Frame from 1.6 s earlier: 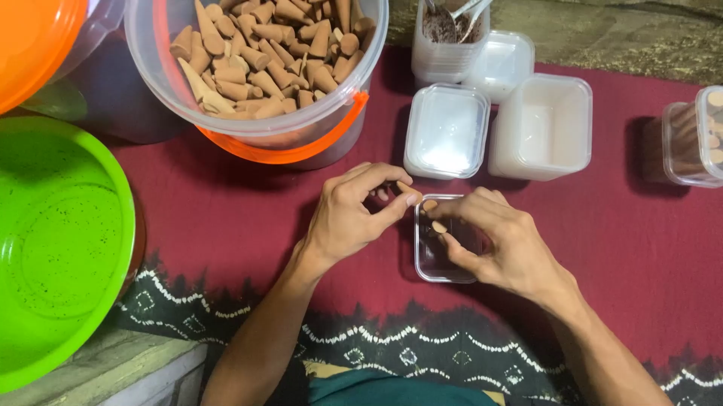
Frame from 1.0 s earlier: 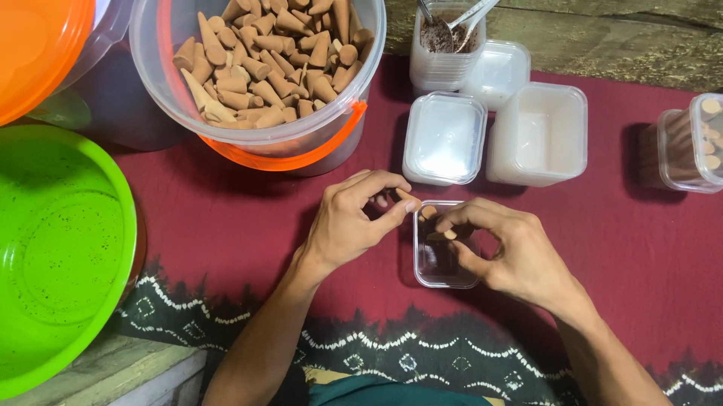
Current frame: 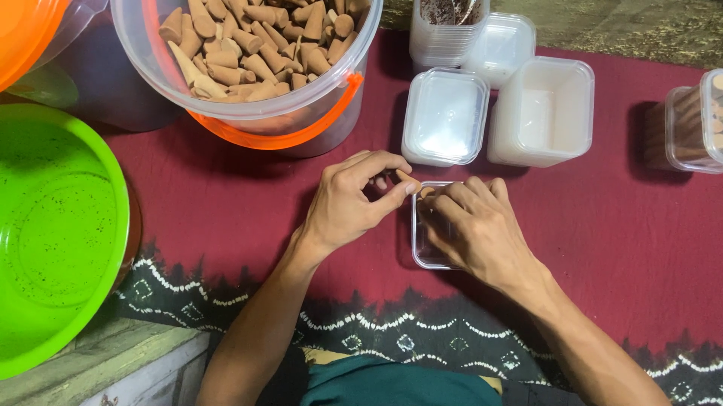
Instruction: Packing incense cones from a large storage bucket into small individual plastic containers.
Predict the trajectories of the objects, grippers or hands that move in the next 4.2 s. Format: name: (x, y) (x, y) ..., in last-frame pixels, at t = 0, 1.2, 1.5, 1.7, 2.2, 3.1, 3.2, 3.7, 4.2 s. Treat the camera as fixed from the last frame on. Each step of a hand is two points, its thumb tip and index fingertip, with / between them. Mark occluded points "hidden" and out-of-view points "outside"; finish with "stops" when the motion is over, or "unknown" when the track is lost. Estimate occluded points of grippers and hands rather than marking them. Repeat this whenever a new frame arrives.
brown incense cone: (409, 180) (409, 181) (409, 181) (409, 180) (415, 186) (470, 200) (467, 205) (450, 196) (448, 194)
left hand: (410, 183)/(411, 172) (410, 182)/(411, 173) (410, 183)/(411, 174) (410, 184)/(411, 175) (411, 184)/(411, 174) (424, 207)/(428, 202) (422, 215)/(427, 211) (416, 216)/(422, 211) (416, 217)/(422, 212)
right hand: (428, 223)/(432, 212) (435, 221)/(431, 212) (434, 221)/(431, 209) (435, 219)/(433, 210) (432, 221)/(432, 213) (472, 211)/(457, 176) (468, 213)/(456, 184) (452, 223)/(450, 215) (445, 217)/(444, 212)

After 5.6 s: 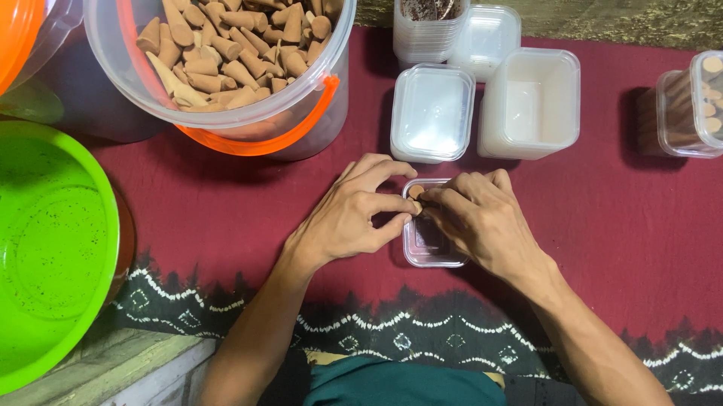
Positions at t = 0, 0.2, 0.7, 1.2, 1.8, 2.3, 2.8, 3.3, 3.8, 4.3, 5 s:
right hand: (435, 209)/(434, 201) (436, 211)/(434, 202) (436, 210)/(434, 205) (437, 209)/(436, 204) (436, 214)/(435, 209) (437, 209)/(438, 204) (438, 211)/(440, 211) (447, 213)/(456, 215) (441, 210)/(453, 214) (441, 209)/(443, 210) (437, 214)/(439, 211)

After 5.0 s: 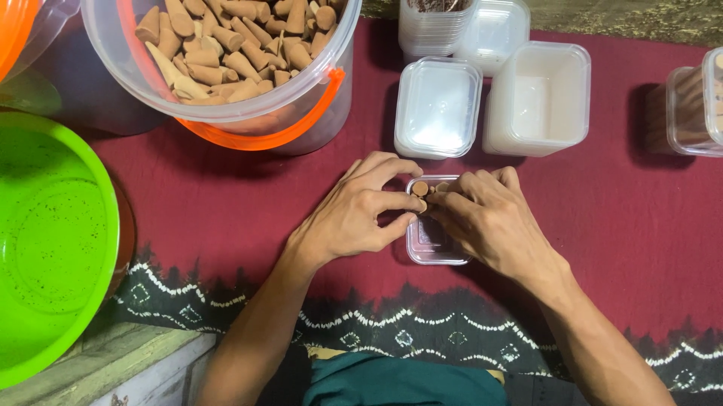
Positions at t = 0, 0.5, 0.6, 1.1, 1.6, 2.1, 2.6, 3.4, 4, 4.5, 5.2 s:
left hand: (412, 217)/(420, 210) (412, 217)/(420, 210) (411, 217)/(421, 210) (411, 217)/(420, 210) (411, 216)/(422, 209) (410, 216)/(420, 209) (409, 215)/(417, 210) (411, 215)/(417, 210) (409, 215)/(418, 208) (381, 206)/(392, 193) (194, 5)/(205, 1)
right hand: (441, 211)/(443, 208) (441, 215)/(440, 205) (441, 217)/(439, 206) (441, 216)/(443, 208) (440, 215)/(443, 208) (438, 219)/(447, 210) (438, 220)/(443, 214) (440, 213)/(451, 206) (445, 210)/(444, 199) (452, 188)/(454, 175) (276, 23)/(282, 21)

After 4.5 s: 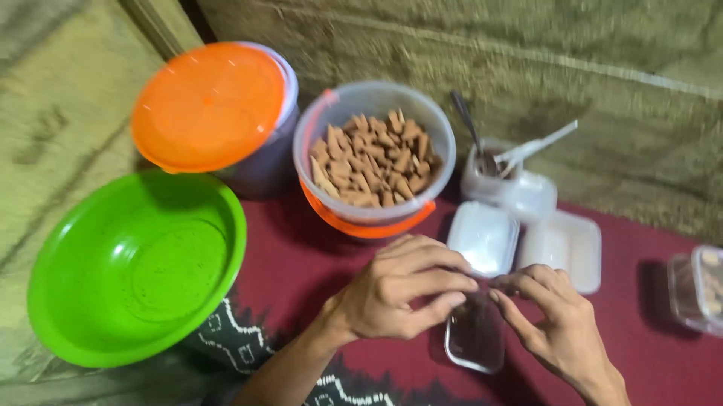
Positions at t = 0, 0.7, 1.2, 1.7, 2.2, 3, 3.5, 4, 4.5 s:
brown incense cone: hidden hidden hidden hidden (476, 258) (482, 290) (485, 297) (485, 300) (480, 302)
brown incense cone: hidden hidden hidden hidden (498, 261) (499, 325) (493, 320) (488, 325) (500, 314)
left hand: (463, 291)/(472, 285) (347, 144)/(353, 143) (344, 150)/(337, 150) (342, 126)/(345, 120) (461, 254)/(459, 241) (480, 298)/(493, 282) (481, 302)/(489, 288) (481, 302)/(488, 291) (483, 308)/(491, 295)
right hand: (496, 299)/(498, 289) (386, 160)/(389, 159) (380, 159)/(383, 148) (385, 131)/(393, 125) (518, 262)/(514, 250) (513, 328)/(516, 322) (495, 331)/(506, 333) (502, 328)/(505, 322) (520, 319)/(522, 311)

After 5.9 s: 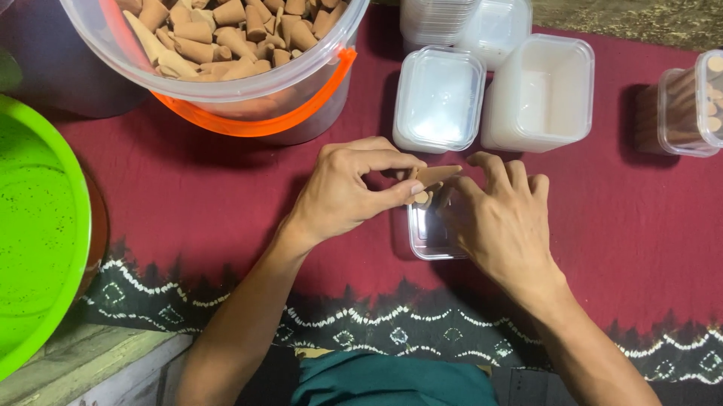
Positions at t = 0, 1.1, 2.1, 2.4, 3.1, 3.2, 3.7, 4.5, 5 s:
brown incense cone: hidden hidden hidden (424, 183) hidden hidden hidden (450, 186) (448, 194)
brown incense cone: (436, 175) (433, 173) (437, 178) (466, 192) (466, 197) (468, 197) (485, 194) (469, 197) (473, 196)
left hand: (421, 181)/(421, 162) (418, 180)/(420, 161) (422, 185)/(423, 164) (427, 189)/(429, 165) (443, 200)/(447, 187) (444, 199)/(448, 188) (452, 207)/(457, 198) (428, 196)/(426, 187) (445, 201)/(462, 179)
right hand: (453, 214)/(462, 180) (449, 231)/(467, 220) (461, 183)/(467, 173) (490, 203)/(497, 185) (481, 198)/(487, 190) (485, 198)/(490, 190) (503, 193)/(506, 192) (489, 199)/(492, 194) (491, 199)/(498, 190)

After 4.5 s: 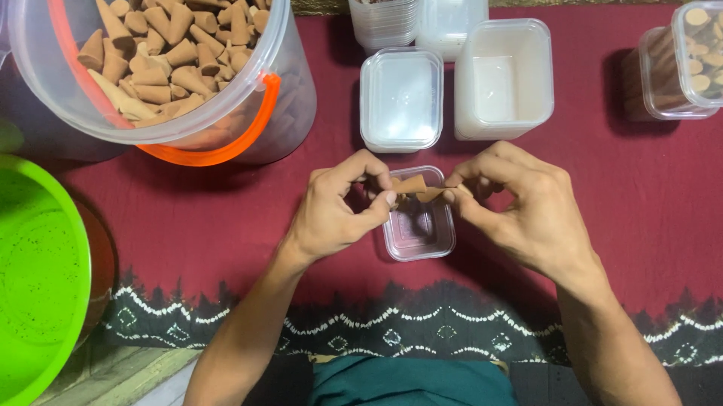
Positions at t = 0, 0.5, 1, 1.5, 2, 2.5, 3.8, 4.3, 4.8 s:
brown incense cone: (430, 194) (429, 194) (443, 188) (446, 187) (446, 187) (445, 187) (443, 184) (448, 221) (443, 219)
left hand: (390, 197)/(384, 189) (406, 200)/(416, 178) (431, 208)/(425, 199) (431, 204)/(420, 200) (432, 201)/(428, 191) (422, 200)/(419, 187) (429, 196)/(427, 182) (417, 186)/(432, 175) (426, 188)/(435, 180)
right hand: (450, 194)/(453, 188) (446, 194)/(453, 185) (459, 189)/(463, 181) (461, 186)/(463, 182) (460, 188)/(463, 182) (459, 186)/(463, 182) (464, 178)/(467, 172) (452, 212)/(453, 202) (451, 212)/(452, 199)

